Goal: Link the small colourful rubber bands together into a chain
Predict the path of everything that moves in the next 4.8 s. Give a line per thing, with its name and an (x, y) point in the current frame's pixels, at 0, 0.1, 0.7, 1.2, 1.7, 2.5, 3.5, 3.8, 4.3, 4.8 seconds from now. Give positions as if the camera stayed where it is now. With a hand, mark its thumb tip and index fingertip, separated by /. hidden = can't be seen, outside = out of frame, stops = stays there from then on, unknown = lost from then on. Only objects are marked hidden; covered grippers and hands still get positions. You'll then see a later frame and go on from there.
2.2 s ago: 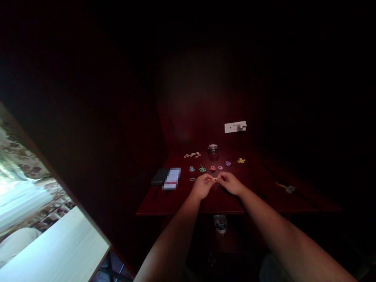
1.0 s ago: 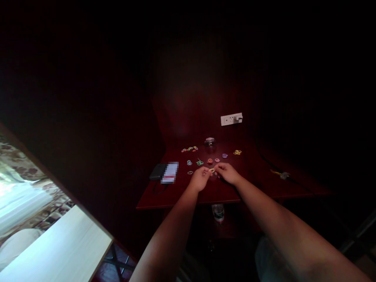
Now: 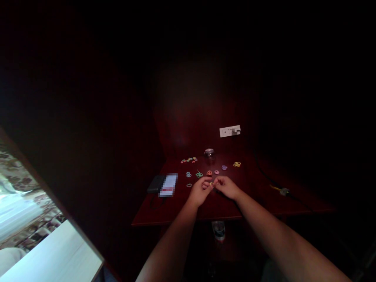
left hand: (213, 187)/(212, 179) (214, 186)/(212, 178) (212, 185)/(211, 184) (212, 185)/(212, 185) (212, 185)/(211, 185) (214, 187)/(213, 187) (213, 186)/(212, 187) (214, 188)/(213, 188) (213, 187)/(212, 187) (213, 186)/(211, 185)

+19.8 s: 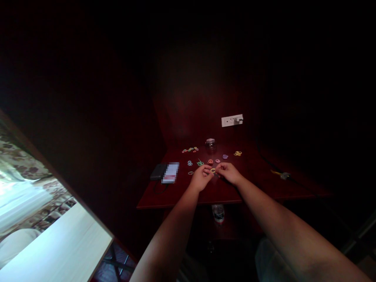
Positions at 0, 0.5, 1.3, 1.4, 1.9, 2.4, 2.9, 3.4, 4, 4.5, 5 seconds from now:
left hand: (214, 174)/(212, 169) (214, 173)/(212, 169) (212, 172)/(212, 171) (212, 172)/(213, 172) (212, 172)/(211, 171) (213, 173)/(211, 172) (213, 173)/(212, 173) (212, 174)/(211, 173) (211, 172)/(211, 173) (210, 171)/(211, 176) (211, 170)/(212, 178)

